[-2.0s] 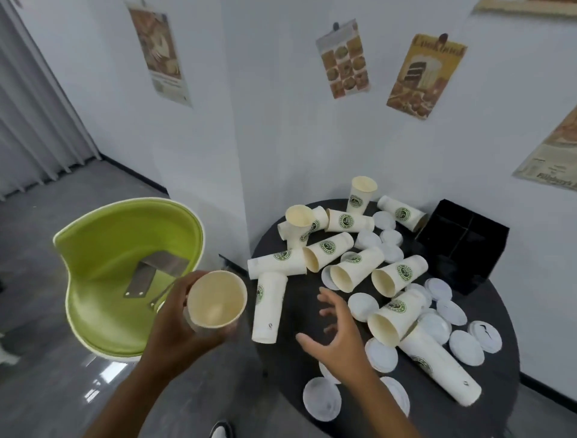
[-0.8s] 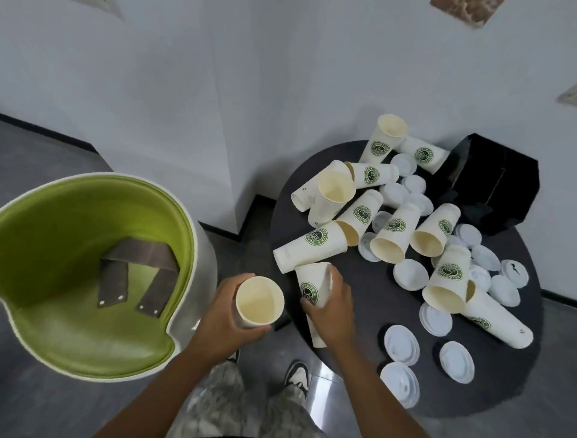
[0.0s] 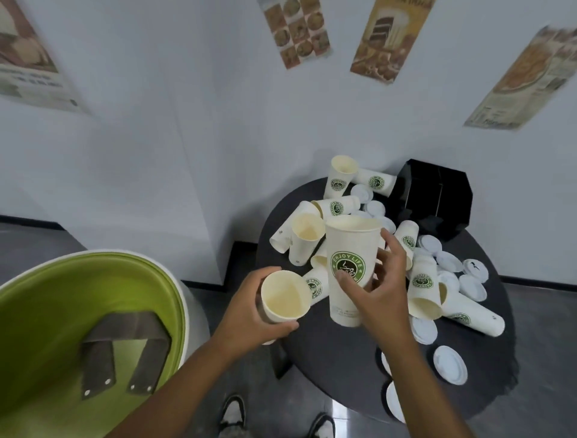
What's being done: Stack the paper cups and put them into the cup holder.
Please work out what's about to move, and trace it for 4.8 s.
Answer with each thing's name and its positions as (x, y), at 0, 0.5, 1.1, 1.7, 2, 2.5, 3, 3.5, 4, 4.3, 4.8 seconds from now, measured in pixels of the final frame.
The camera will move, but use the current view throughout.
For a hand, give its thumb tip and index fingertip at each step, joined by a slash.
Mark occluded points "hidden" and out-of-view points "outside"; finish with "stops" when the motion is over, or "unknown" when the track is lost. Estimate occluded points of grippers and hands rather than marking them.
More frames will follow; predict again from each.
white paper cup (base of stack): (283, 299) (307, 272) (316, 271) (329, 271) (325, 271) (315, 261) (317, 257) (293, 276) (250, 264) (258, 256) (263, 253)
white paper cup with green logo: (350, 269) (370, 210) (358, 210) (371, 212) (364, 220) (339, 234) (340, 239) (315, 261) (263, 250) (270, 244) (275, 243)
white paper cup with green logo: (316, 284) (316, 284) (316, 284) (316, 284) (316, 284) (316, 284) (316, 284) (316, 284) (316, 284) (304, 297) (313, 281)
left hand: (296, 327)/(281, 269) (327, 294)/(308, 236) (341, 282)/(322, 227) (356, 272)/(337, 223) (350, 272)/(334, 227) (346, 265)/(326, 213) (333, 270)/(326, 216) (310, 291)/(296, 243) (262, 283)/(259, 243) (266, 274)/(270, 239) (271, 275)/(277, 237)
right hand: (337, 275)/(380, 231) (344, 227)/(395, 166) (335, 232)/(377, 178) (347, 230)/(389, 180) (350, 241)/(376, 202) (342, 257)/(349, 243) (343, 265)/(346, 262) (348, 273)/(356, 247) (322, 276)/(330, 257) (324, 282)/(330, 272) (331, 284)/(334, 284)

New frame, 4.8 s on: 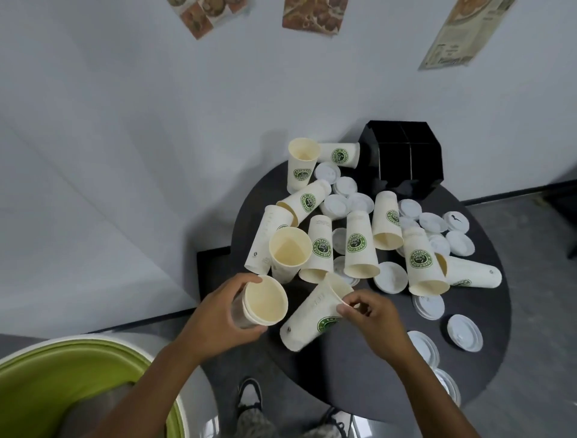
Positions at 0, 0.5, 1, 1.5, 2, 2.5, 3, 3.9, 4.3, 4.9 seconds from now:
white paper cup (base of stack): (249, 309) (293, 304) (340, 294) (306, 312) (228, 308) (213, 298) (247, 286) (247, 310) (192, 245) (212, 214)
white paper cup with green logo: (264, 302) (310, 296) hidden hidden hidden hidden hidden hidden hidden hidden
white paper cup with green logo: (316, 312) (558, 349) hidden hidden (199, 317) (75, 269) hidden hidden hidden hidden
white paper cup with green logo: (288, 254) hidden hidden hidden (289, 253) (291, 252) (325, 213) (257, 272) (216, 232) (238, 214)
left hand: (268, 332)/(260, 281) (314, 328)/(308, 268) (376, 310)/(350, 243) (343, 325)/(310, 261) (257, 321)/(232, 269) (242, 312)/(220, 260) (280, 300)/(253, 238) (279, 313)/(242, 263) (220, 256)/(197, 213) (231, 227)/(221, 190)
right hand: (339, 310)/(344, 312) (445, 287)/(468, 295) (499, 279)/(518, 287) (360, 305)/(367, 282) (296, 267)/(294, 246) (297, 269)/(296, 264) (384, 242)/(396, 242) (319, 254)/(321, 232) (274, 216)/(276, 198) (275, 218)/(275, 200)

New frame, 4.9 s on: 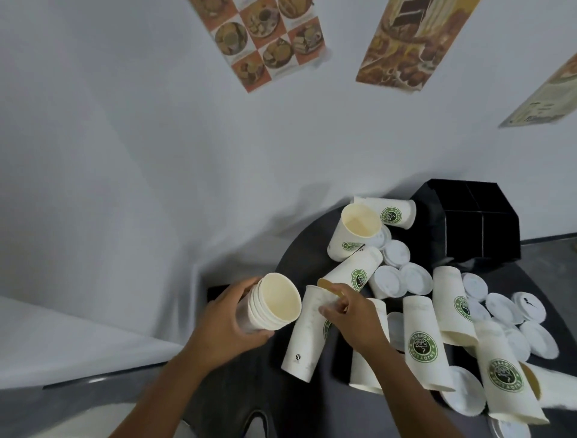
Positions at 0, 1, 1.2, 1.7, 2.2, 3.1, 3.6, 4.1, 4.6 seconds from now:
white paper cup (base of stack): (250, 314) (258, 332) (289, 359) outside outside (302, 436) (274, 399) (274, 390) (361, 372)
white paper cup with green logo: (276, 300) (292, 311) (329, 334) outside hidden hidden hidden hidden hidden
white paper cup with green logo: (309, 332) (335, 340) (429, 348) hidden outside (325, 403) (300, 379) (306, 370) (397, 356)
white paper cup with green logo: (368, 357) (368, 357) (368, 357) (368, 357) (368, 357) (368, 357) (374, 354) (401, 368) outside
left hand: (273, 335)/(262, 279) (286, 354)/(277, 294) (323, 384)/(308, 312) outside outside outside/(319, 382) (294, 427)/(295, 358) (297, 419)/(299, 346) (382, 391)/(403, 336)
right hand: (322, 308)/(322, 283) (362, 330)/(370, 334) (448, 356)/(467, 363) unknown

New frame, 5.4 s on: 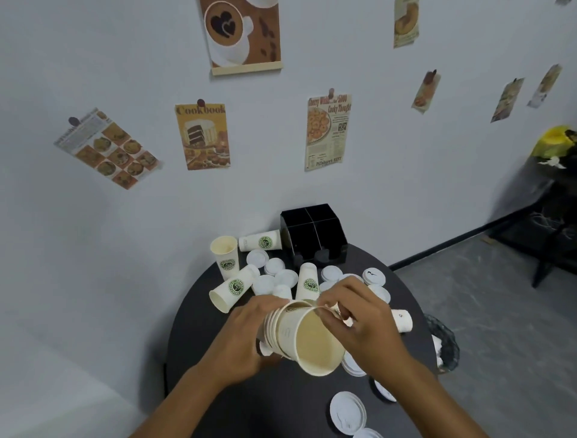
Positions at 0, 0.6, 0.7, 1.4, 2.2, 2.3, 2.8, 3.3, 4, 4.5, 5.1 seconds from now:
white paper cup (base of stack): (266, 334) (198, 347) (184, 341) (202, 317) (244, 274) (250, 271) (256, 287) (211, 312) (140, 316) (143, 315) (193, 297)
white paper cup with green logo: (308, 337) (231, 347) (219, 342) (236, 329) (276, 277) (280, 272) hidden hidden hidden hidden hidden
white paper cup with green logo: (282, 314) (282, 314) (282, 314) (283, 323) (326, 272) (324, 277) (304, 283) (245, 304) (174, 310) (178, 309) (230, 288)
white paper cup with green logo: (234, 288) (234, 288) (234, 288) (234, 288) (234, 288) (234, 288) (234, 288) (234, 288) (232, 285) (232, 292) (277, 254)
left hand: (288, 355)/(288, 302) (215, 369)/(213, 316) (201, 363)/(201, 312) (210, 340)/(219, 296) (257, 295)/(260, 250) (264, 292)/(267, 246) (275, 307)/(275, 257) (231, 332)/(226, 284) (157, 331)/(154, 292) (160, 331)/(156, 291) (211, 314)/(207, 270)
right hand: (321, 311)/(320, 305) (285, 320)/(283, 304) (283, 329)/(281, 309) (292, 322)/(292, 321) (360, 258)/(353, 251) (358, 257)/(351, 251) (315, 258)/(309, 249) (276, 279)/(273, 260) (214, 302)/(219, 292) (232, 292)/(229, 287) (285, 232)/(281, 229)

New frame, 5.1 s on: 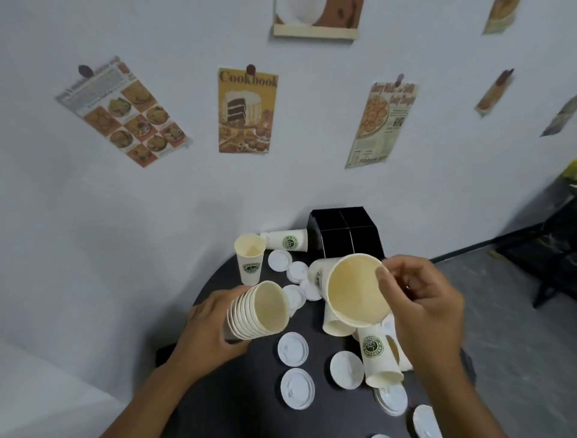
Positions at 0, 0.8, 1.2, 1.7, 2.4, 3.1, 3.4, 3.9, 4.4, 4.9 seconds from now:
white paper cup (base of stack): (230, 323) (273, 340) (220, 344) (164, 313) (184, 295) (311, 371) (311, 423) (296, 391) (299, 385) (307, 410)
white paper cup with green logo: (348, 288) (338, 319) (260, 316) (199, 291) (220, 273) hidden hidden hidden hidden hidden
white paper cup with green logo: (250, 258) (250, 258) (250, 258) (250, 255) (268, 226) (363, 329) (343, 362) (330, 357) (321, 357) (313, 365)
white paper cup with green logo: (378, 355) (378, 355) (378, 355) (378, 355) (378, 355) (378, 355) (378, 355) (378, 355) (372, 349) (392, 345)
left hand: (251, 346)/(249, 290) (300, 362)/(293, 296) (250, 365)/(236, 304) (186, 330)/(176, 283) (204, 309)/(193, 263) (340, 395)/(327, 319) outside/(326, 366) (322, 421)/(314, 349) (324, 414)/(315, 346) (333, 433)/(313, 361)
right hand: (380, 272)/(384, 272) (369, 300)/(378, 291) (301, 295)/(305, 278) (250, 259)/(247, 249) (287, 230)/(288, 224) (403, 396)/(419, 340) (468, 437)/(483, 387) (421, 399)/(427, 370) (397, 379)/(394, 367) (422, 352)/(423, 345)

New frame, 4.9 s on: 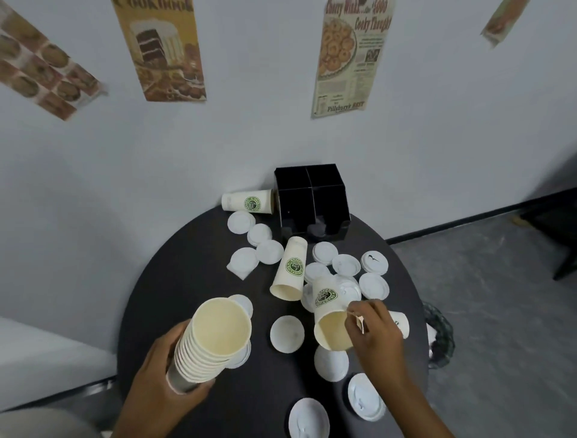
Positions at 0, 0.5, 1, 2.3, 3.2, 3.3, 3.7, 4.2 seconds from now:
white paper cup (base of stack): (183, 373) (130, 384) (92, 391) (260, 376) (262, 374) (260, 371) (253, 379) (174, 381)
white paper cup with green logo: (220, 329) (169, 351) hidden hidden hidden hidden hidden hidden
white paper cup with green logo: (331, 312) (294, 312) (192, 370) (291, 349) (286, 342) (287, 339) (280, 334) hidden
white paper cup with green logo: (395, 324) hidden hidden (369, 323) (365, 315) (360, 304) (357, 282) (263, 313)
left hand: (216, 397)/(199, 325) (161, 404)/(151, 337) (125, 410)/(125, 351) (284, 400)/(282, 341) (289, 390)/(274, 330) (288, 390)/(276, 329) (284, 399)/(268, 330) (210, 399)/(190, 332)
right hand: (353, 322)/(350, 314) (314, 309)/(312, 309) (175, 363)/(158, 368) (367, 343)/(358, 310) (357, 308)/(350, 305) (368, 304)/(364, 299) (396, 301)/(406, 302) (303, 342)/(312, 345)

